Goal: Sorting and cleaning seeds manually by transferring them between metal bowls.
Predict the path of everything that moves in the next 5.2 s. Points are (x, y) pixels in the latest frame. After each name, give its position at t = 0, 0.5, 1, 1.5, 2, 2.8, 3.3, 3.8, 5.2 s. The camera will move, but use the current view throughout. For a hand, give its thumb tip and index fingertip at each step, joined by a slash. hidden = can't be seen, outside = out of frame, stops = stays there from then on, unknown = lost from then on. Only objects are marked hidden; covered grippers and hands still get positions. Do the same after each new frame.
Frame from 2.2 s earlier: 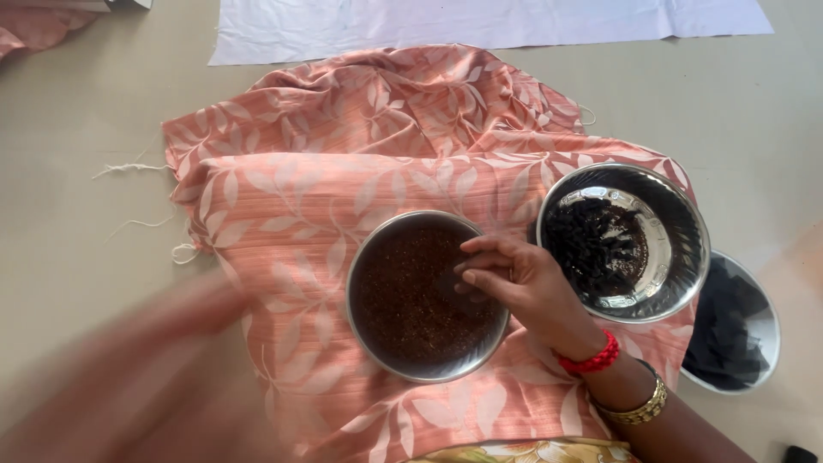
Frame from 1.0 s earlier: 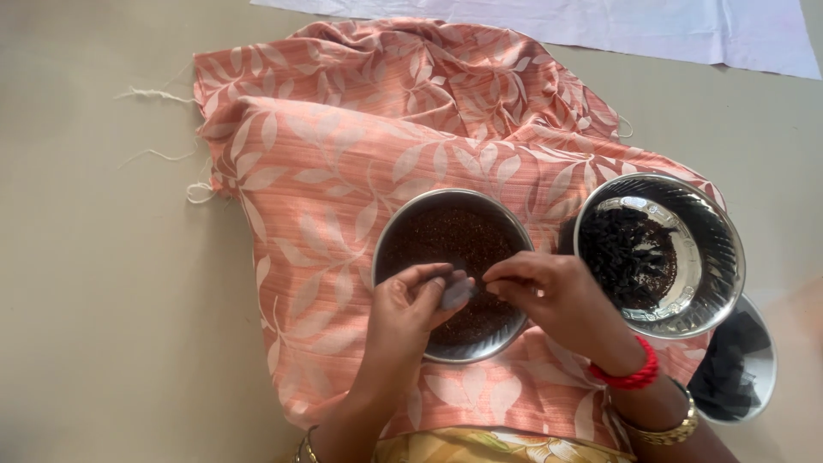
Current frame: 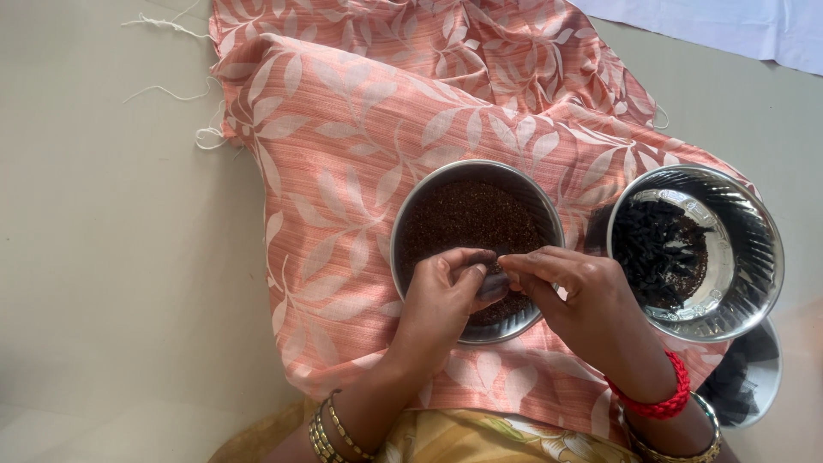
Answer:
small black mesh fabric piece: (491, 283) (496, 281) (495, 276) (500, 278) (499, 272) (513, 267) (511, 265) (513, 276) (523, 274)
left hand: (482, 263)/(497, 258) (482, 262)/(496, 256) (482, 256)/(497, 247) (486, 261)/(498, 251) (487, 265)/(503, 265) (503, 270)/(525, 273) (504, 272)/(508, 268) (507, 284)/(505, 272) (511, 277)/(520, 266)
right hand: (518, 279)/(504, 260) (533, 270)/(521, 254) (510, 303)/(511, 263) (505, 306)/(506, 265) (519, 280)/(514, 268) (531, 266)/(531, 258) (531, 272)/(531, 249) (525, 288)/(520, 273) (539, 281)/(530, 271)

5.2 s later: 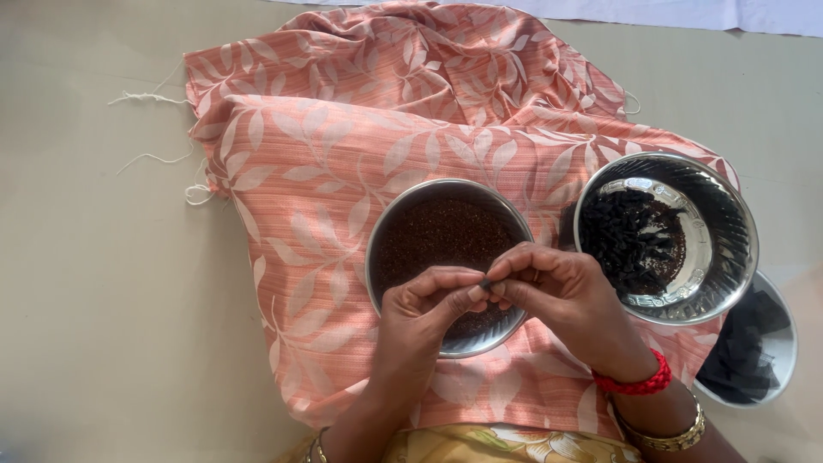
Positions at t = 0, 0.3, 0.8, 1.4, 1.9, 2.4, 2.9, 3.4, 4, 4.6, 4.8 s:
small black mesh fabric piece: (486, 284) (488, 290) (484, 292) (488, 295) (485, 302) (491, 301) (480, 304) (496, 308) (468, 313) (477, 304) (478, 309)
left hand: (473, 291)/(482, 278) (478, 297)/(483, 286) (485, 299)/(479, 294) (481, 304)/(489, 287) (471, 298)/(477, 293) (485, 312)/(485, 301) (475, 307)/(475, 298) (493, 328)/(493, 317) (475, 316)/(467, 303) (458, 289)/(478, 280) (475, 304)/(487, 305)
right hand: (504, 289)/(493, 280) (498, 296)/(488, 285) (494, 299)/(484, 287) (498, 300)/(491, 290) (492, 320)/(481, 296) (499, 304)/(495, 298) (490, 318)/(478, 293) (502, 297)/(498, 282) (499, 331)/(474, 300) (496, 317)/(497, 291) (493, 323)/(489, 300)

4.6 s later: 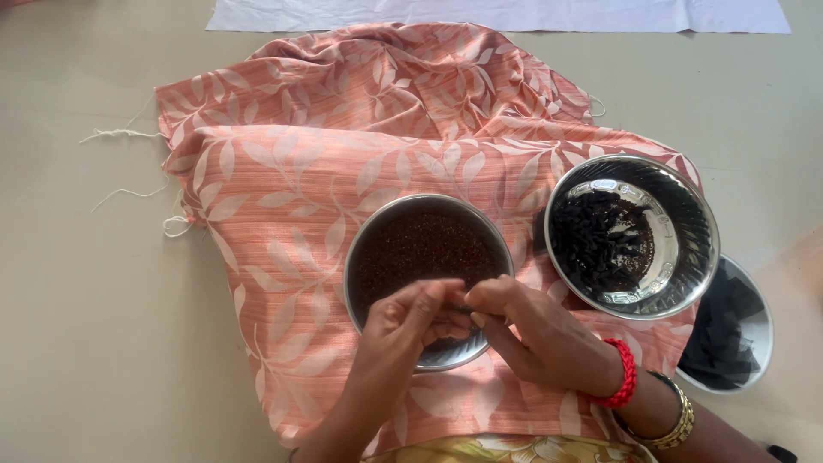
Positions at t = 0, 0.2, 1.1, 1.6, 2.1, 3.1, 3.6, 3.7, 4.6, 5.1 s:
small black mesh fabric piece: (460, 309) (462, 314) (466, 310) (592, 245) hidden hidden hidden hidden hidden hidden
bunch of black mesh fabric pieces: hidden hidden hidden hidden hidden hidden (755, 265) (758, 269) (638, 241) (507, 216)
left hand: (440, 296)/(460, 286) (458, 309)/(471, 310) (456, 320)/(464, 314) (504, 315)/(497, 273) (503, 305)/(510, 293) (494, 312)/(502, 305) (495, 311)/(502, 302) (496, 311)/(503, 302) (406, 283)/(379, 243) (361, 294)/(352, 268)
right hand: (480, 321)/(479, 296) (477, 326)/(471, 304) (481, 323)/(476, 299) (588, 253)/(593, 228) (779, 283)/(794, 272) (701, 257)/(699, 243) (751, 280)/(754, 276) (756, 284)/(761, 278) (674, 249)/(665, 237) (538, 216)/(528, 203)

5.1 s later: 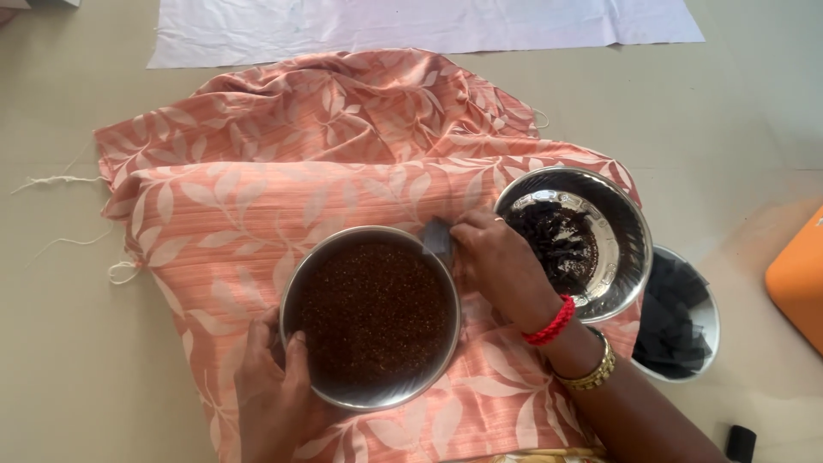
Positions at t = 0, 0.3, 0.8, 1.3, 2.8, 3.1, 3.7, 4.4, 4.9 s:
bunch of black mesh fabric pieces: (441, 242) (454, 249) (463, 253) (485, 281) (455, 301) (430, 304) (382, 309) stops
small black mesh fabric piece: hidden hidden hidden (472, 250) (417, 290) (406, 299) (358, 314) (409, 326) (410, 325)
left hand: (296, 335)/(286, 309) (299, 329)/(288, 302) (375, 295)/(360, 259) (462, 267)/(473, 257) (396, 282)/(409, 282) (392, 299)/(399, 293) (339, 307)/(352, 293) (395, 320)/(411, 308) (393, 318)/(411, 308)
right hand: (465, 242)/(455, 230) (469, 254)/(458, 239) (484, 272)/(472, 261) (499, 275)/(488, 274) (462, 295)/(458, 254) (425, 299)/(416, 279) (399, 349)/(385, 339) (414, 323)/(403, 310) (422, 315)/(412, 302)

